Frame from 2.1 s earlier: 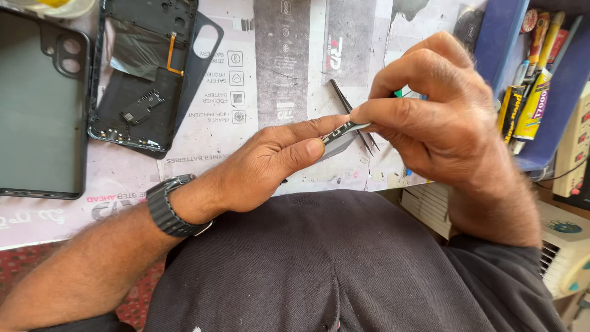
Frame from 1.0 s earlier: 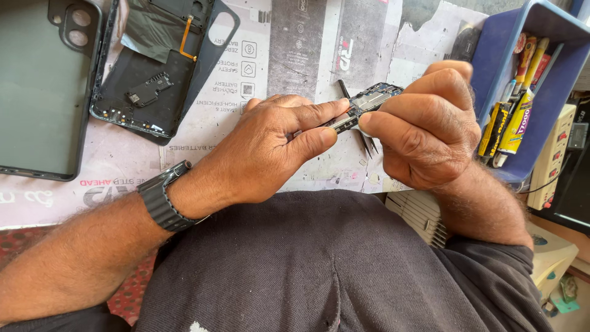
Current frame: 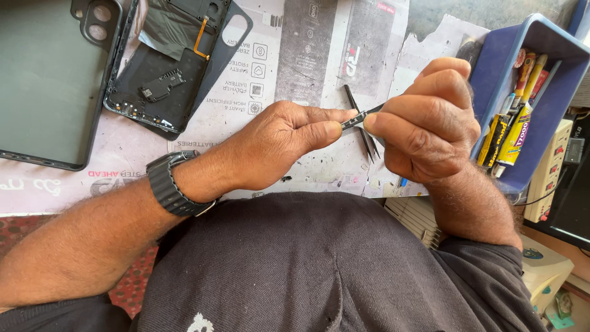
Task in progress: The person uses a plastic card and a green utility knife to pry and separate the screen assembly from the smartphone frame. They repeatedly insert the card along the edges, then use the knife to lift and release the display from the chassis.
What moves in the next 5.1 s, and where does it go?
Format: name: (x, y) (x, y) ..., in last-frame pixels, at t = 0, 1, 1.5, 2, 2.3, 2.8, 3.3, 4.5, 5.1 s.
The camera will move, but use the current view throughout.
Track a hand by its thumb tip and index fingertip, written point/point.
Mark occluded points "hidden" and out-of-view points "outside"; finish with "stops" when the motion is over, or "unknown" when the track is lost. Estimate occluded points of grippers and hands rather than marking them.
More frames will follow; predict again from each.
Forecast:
left hand: (342, 129)/(353, 121) (337, 132)/(356, 126) (337, 133)/(352, 125) (340, 131)/(354, 129) (336, 133)/(354, 135) (336, 135)/(352, 132) stops
right hand: (365, 117)/(366, 117) (366, 122)/(367, 125) (366, 118)/(369, 116) (363, 122)/(366, 121) (363, 124)/(365, 124) (363, 123)/(365, 124) (359, 123)/(362, 122) (358, 128)/(363, 126) (351, 124)/(362, 121)

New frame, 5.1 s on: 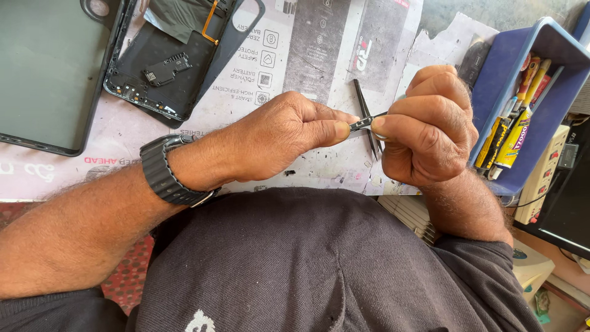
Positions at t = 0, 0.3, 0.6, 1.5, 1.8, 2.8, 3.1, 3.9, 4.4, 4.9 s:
smartphone with cracked screen: (360, 124) (360, 123) (360, 123) (351, 119) (356, 116) (368, 107) (373, 104) (407, 111) (404, 119) (401, 117)
purple galaxy-print plastic card: hidden hidden hidden hidden hidden hidden hidden (344, 157) (325, 160) (317, 151)
left hand: (348, 131)/(357, 128) (345, 131)/(356, 130) (353, 128)/(361, 132) (340, 118)/(357, 126) (351, 111)/(364, 121) (343, 107)/(365, 122) (337, 107)/(357, 126) (375, 133)/(387, 99) (364, 131)/(373, 62) (352, 123)/(361, 56)
right hand: (365, 120)/(377, 117) (366, 121)/(377, 118) (359, 120)/(365, 118) (360, 115)/(369, 111) (359, 117)/(369, 114) (315, 162)/(302, 150) (301, 162)/(292, 160) (405, 113)/(461, 108) (424, 132)/(464, 147) (417, 140)/(463, 147)

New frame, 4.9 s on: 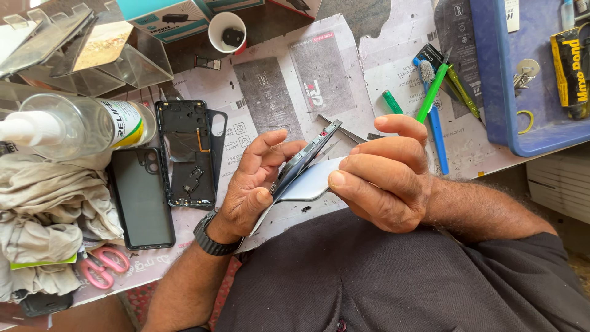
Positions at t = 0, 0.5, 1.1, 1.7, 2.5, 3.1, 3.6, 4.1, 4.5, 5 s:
smartphone with cracked screen: (304, 168) (290, 158) (280, 165) (274, 166) (282, 163) (262, 156) (244, 159) (288, 164) (289, 180) (292, 182)
purple galaxy-print plastic card: (261, 219) (285, 183) (279, 184) (284, 176) (294, 184) (310, 180) (344, 129) stops
left hand: (265, 194)/(280, 132) (252, 178)/(284, 144) (225, 153)/(270, 144) (225, 127)/(273, 128) (216, 129)/(257, 116) (205, 115)/(260, 108) (230, 154)/(249, 113) (256, 200)/(289, 118) (244, 216)/(295, 126) (252, 224)/(302, 133)
right hand: (324, 179)/(332, 178) (317, 178)/(348, 117) (321, 171)/(322, 163) (315, 181)/(315, 180) (317, 192)/(320, 190) (326, 182)/(331, 182) (370, 130)/(387, 105) (311, 171)/(319, 153) (320, 182)/(324, 170) (322, 197)/(317, 189)

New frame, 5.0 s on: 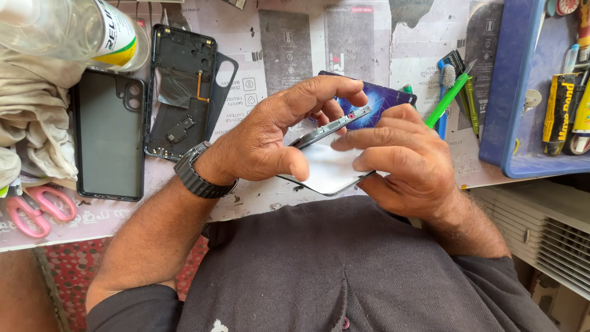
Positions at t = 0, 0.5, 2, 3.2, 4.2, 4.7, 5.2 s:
smartphone with cracked screen: (330, 143) (335, 138) (326, 157) (309, 110) (294, 156) (321, 138) (300, 174)
left hand: (290, 179)/(353, 89) (308, 164)/(353, 109) (321, 176)/(342, 127) (309, 90)/(340, 88) unknown
right hand: (349, 168)/(359, 157) (340, 155)/(362, 147) (342, 171)/(344, 152) (359, 142)/(371, 110) (330, 167)/(338, 156) (326, 171)/(334, 156) (319, 163)/(318, 160)

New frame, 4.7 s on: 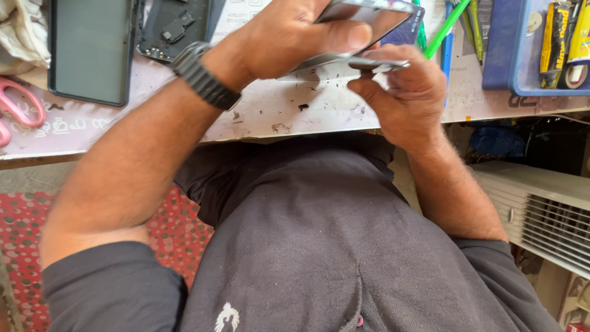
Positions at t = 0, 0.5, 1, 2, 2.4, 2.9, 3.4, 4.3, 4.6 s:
smartphone with cracked screen: (355, 32) (330, 76) (329, 85) outside outside outside outside outside outside
purple galaxy-print plastic card: (398, 28) (398, 28) (398, 28) (398, 28) (398, 28) (398, 28) outside outside outside
left hand: (364, 32)/(375, 21) (327, 77)/(351, 40) (327, 97)/(350, 45) (367, 62)/outside (375, 27)/outside (362, 28)/outside (358, 29)/outside (360, 16)/outside (353, 22)/outside
right hand: (351, 84)/(365, 59) (339, 81)/(344, 70) (325, 97)/(339, 76) (346, 60)/(360, 45) (350, 61)/(361, 49) (397, 50)/(407, 38) (395, 41)/(410, 5) (452, 36)/(470, 10) (463, 30)/(472, 13)

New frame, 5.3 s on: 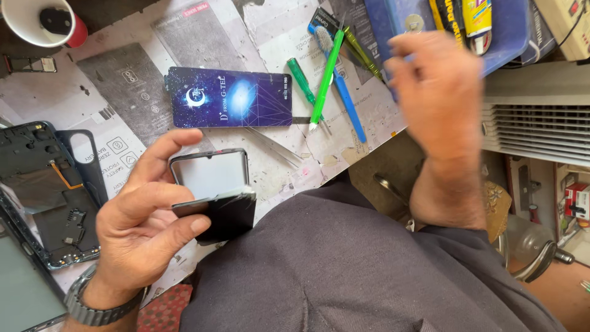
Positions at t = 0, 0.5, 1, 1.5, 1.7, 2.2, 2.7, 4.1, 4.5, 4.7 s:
smartphone with cracked screen: (216, 194) (220, 188) (202, 206) (205, 198) (155, 210) outside (40, 216) (198, 191) (202, 187) (204, 186)
purple galaxy-print plastic card: (230, 98) (230, 98) (230, 98) (230, 98) (230, 98) (239, 107) (196, 134) stops
green utility knife: (326, 77) (326, 77) (326, 77) (326, 77) (326, 77) (337, 79) (349, 81) (271, 148) (275, 153) (328, 135)
left hand: (208, 226)/(198, 206) (220, 222)/(206, 201) (207, 254)/(192, 233) (198, 220)/(187, 185) (135, 243)/(121, 210) outside outside (192, 213)/(179, 195) (200, 211)/(182, 189) (200, 210)/(182, 188)
right hand: (392, 63)/(395, 49) (336, 111)/(338, 104) (413, 58)/(411, 56) (382, 89)/(390, 84) (297, 127)/(302, 101) (277, 86)/(281, 88) (281, 132)/(276, 112) (322, 117)/(303, 109) (304, 113)/(295, 108) (325, 110)/(322, 97)

